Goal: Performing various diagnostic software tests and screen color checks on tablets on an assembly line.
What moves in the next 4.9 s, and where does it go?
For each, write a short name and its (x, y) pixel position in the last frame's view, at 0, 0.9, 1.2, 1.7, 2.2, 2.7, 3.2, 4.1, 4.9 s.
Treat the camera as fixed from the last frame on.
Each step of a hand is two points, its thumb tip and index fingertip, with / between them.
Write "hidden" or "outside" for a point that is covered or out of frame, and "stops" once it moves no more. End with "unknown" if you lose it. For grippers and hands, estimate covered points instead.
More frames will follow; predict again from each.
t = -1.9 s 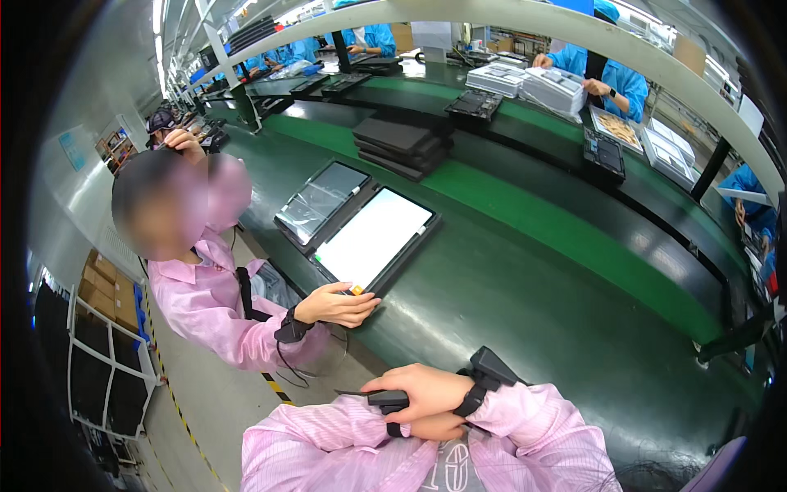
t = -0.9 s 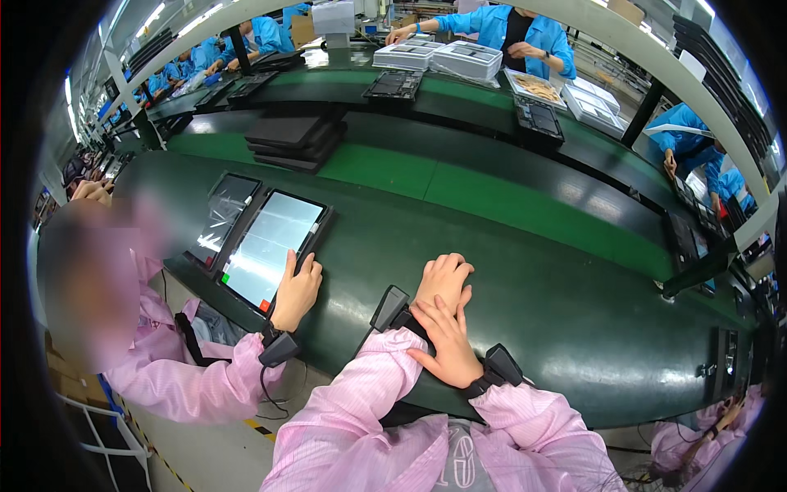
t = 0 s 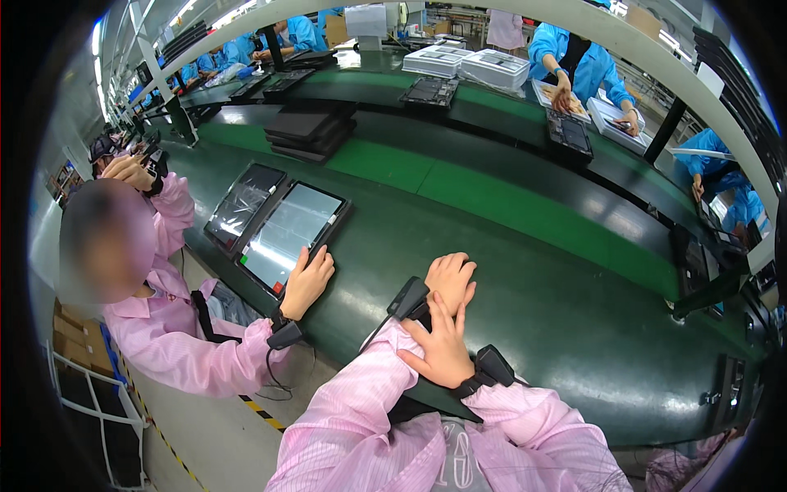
black foam tray: (694, 267) (694, 267) (694, 267) (694, 267) (694, 267) (694, 267) (694, 267) (694, 267) (671, 253)
tablet with blue-green wallpaper: hidden (714, 270) (714, 270) (714, 270) (714, 270) (714, 270) (714, 270) (714, 270) (695, 258)
tablet with colorful swirl lock screen: (692, 262) (692, 262) (692, 262) (692, 262) (692, 262) (692, 262) (692, 262) (692, 262) (658, 236)
left hand: (471, 284)/(474, 265) (461, 280)/(463, 264) (457, 267)/(456, 253) (455, 259)/(456, 248) (454, 260)/(454, 251) (438, 262)/(441, 252) (442, 264)/(445, 253) (440, 257)/(442, 248) (457, 262)/(460, 252)
right hand: (400, 352)/(399, 322) (411, 353)/(408, 321) (415, 345)/(417, 306) (416, 354)/(412, 315) (415, 350)/(420, 308) (404, 345)/(405, 310) (408, 342)/(408, 311) (567, 285)/(574, 270) (638, 283)/(656, 281)

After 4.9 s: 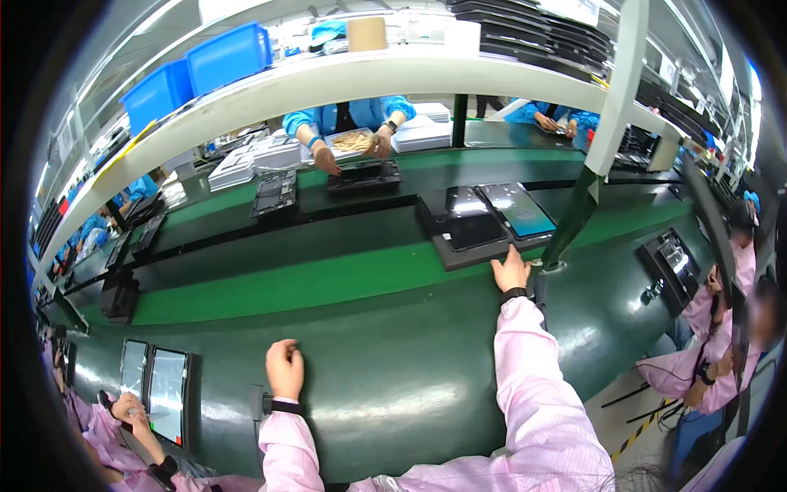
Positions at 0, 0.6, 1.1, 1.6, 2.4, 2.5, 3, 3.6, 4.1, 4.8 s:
black foam tray: (487, 224) (496, 218) (434, 231) (245, 349) (227, 371) (220, 376) (260, 370) (285, 366) (298, 387) (313, 387)
tablet with blue-green wallpaper: (516, 209) (525, 203) (467, 215) (248, 328) (201, 333) (189, 338) (214, 348) (239, 360) (251, 400) (267, 399)
tablet with colorful swirl lock screen: (462, 219) (462, 215) (400, 229) (237, 347) (254, 388) (252, 391) (316, 385) (339, 362) (352, 368) (368, 366)
left hand: (297, 353)/(295, 344) (433, 296)/(419, 261) (373, 311)/(359, 273) (305, 439)/(267, 410) (235, 397)/(221, 384) (247, 412)/(220, 396) (256, 419)/(224, 399) (236, 386)/(211, 364) (287, 460)/(237, 416) (283, 452)/(242, 418)
right hand: (494, 262)/(513, 246) (472, 265)/(494, 240) (444, 297)/(442, 257) (356, 399)/(332, 357) (338, 377)/(343, 338) (335, 373)/(339, 333) (422, 303)/(420, 292) (381, 335)/(403, 301) (383, 338)/(384, 299) (387, 335)/(389, 286)

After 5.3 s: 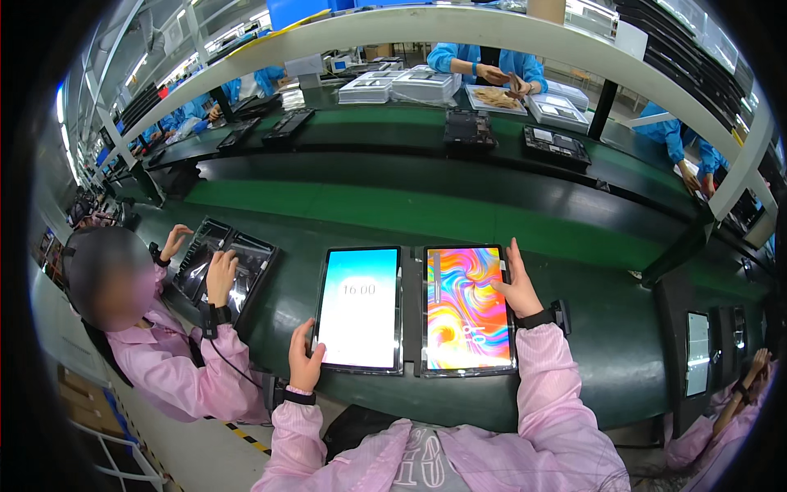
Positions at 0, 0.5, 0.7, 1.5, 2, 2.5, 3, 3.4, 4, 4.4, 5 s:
tablet with colorful swirl lock screen: (467, 307) (469, 308) (474, 306) (489, 275) (486, 272) (495, 286) (493, 287) (469, 308) (456, 304) (490, 321) (490, 321)
left hand: (321, 348)/(311, 321) (318, 345)/(310, 324) (318, 343)/(310, 322) (301, 356)/(292, 345) (361, 384)/(367, 378) (222, 335)/(223, 325) (224, 341)/(226, 329) (348, 380)/(355, 370) (313, 319)/(308, 300) (330, 319)/(322, 288) (351, 362)/(341, 317)
right hand: (491, 285)/(512, 240) (490, 287)/(507, 270) (503, 280)/(510, 272) (533, 259)/(538, 243) (550, 252)/(533, 244) (562, 284)/(554, 263) (565, 281)/(555, 274) (526, 270)/(511, 271) (485, 320)/(506, 262) (508, 320)/(530, 283) (458, 408)/(469, 377)

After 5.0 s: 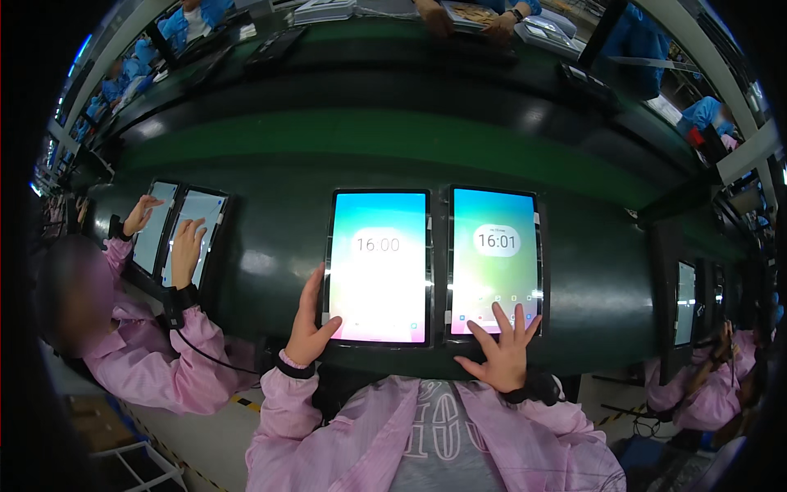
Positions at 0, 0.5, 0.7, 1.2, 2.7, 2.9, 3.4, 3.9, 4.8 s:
left hand: (338, 320)/(319, 269) (336, 320)/(321, 269) (335, 320)/(321, 268) (336, 319)/(321, 268) (325, 281)/(344, 259) (329, 281)/(347, 256) (375, 263)/(399, 228) (336, 278)/(355, 243) (375, 256)/(400, 232)
right hand: (461, 357)/(471, 323) (453, 349)/(464, 317) (452, 347)/(469, 315) (454, 346)/(473, 311) (420, 288)/(435, 225) (420, 286)/(434, 222) (412, 287)/(426, 222) unknown

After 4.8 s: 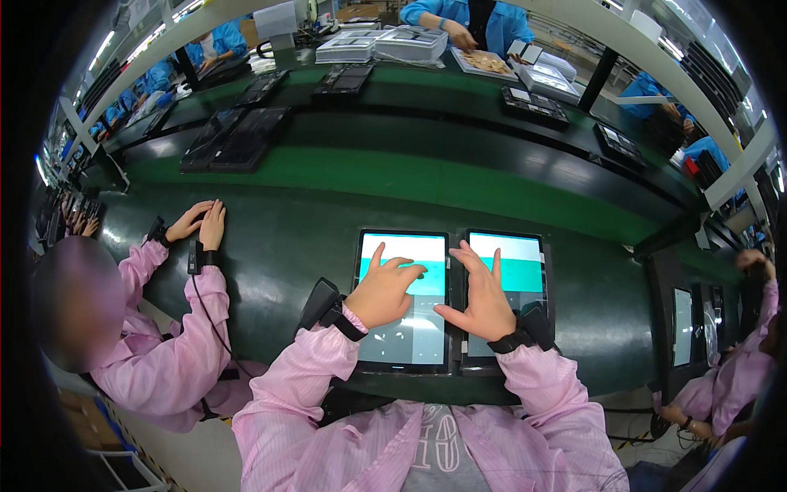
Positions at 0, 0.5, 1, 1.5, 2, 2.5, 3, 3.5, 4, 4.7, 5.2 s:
left hand: (398, 292)/(422, 271) (420, 284)/(444, 269) (498, 282)/(521, 268) (477, 297)/(507, 275) (463, 314)/(495, 292) (500, 289)/(526, 270) (450, 266)/(472, 236) (341, 252)/(340, 228) (338, 241)/(340, 223) (341, 244)/(343, 224) (342, 247)/(344, 224)
right hand: (435, 312)/(454, 257) (489, 305)/(521, 247) (517, 312)/(544, 270) (528, 307)/(555, 271) (530, 305)/(551, 270) (526, 305)/(547, 270) (523, 306)/(546, 268) (532, 301)/(547, 256) (528, 295)/(540, 251) (515, 270)/(538, 243) (519, 272)/(537, 242)

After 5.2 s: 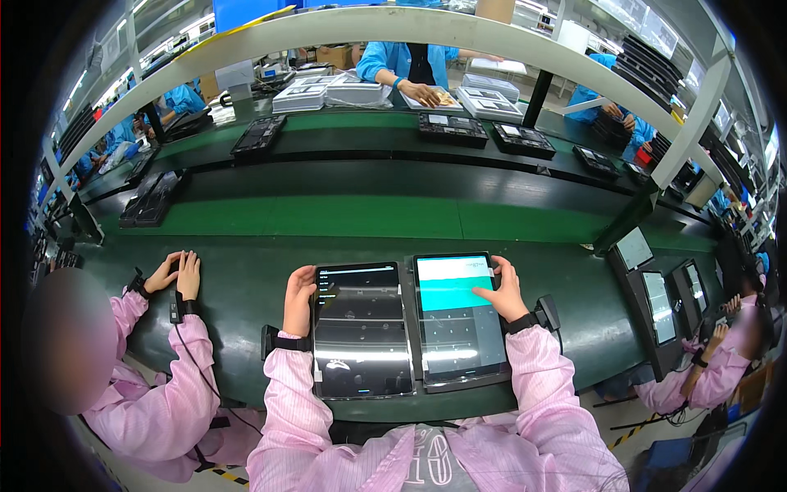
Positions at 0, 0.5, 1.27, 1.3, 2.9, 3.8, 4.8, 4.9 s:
left hand: (311, 287)/(310, 266) (313, 289)/(313, 265) (317, 283)/(307, 258) (317, 284)/(307, 258) (309, 319)/(290, 285) (319, 386)/(304, 336) (316, 328)/(303, 285) (313, 343)/(300, 297)
right hand: (482, 290)/(495, 258) (488, 288)/(496, 261) (471, 269)/(484, 252) (470, 269)/(484, 253) (475, 259)/(489, 258) (427, 376)/(417, 312) (437, 321)/(444, 265) (437, 341)/(439, 277)

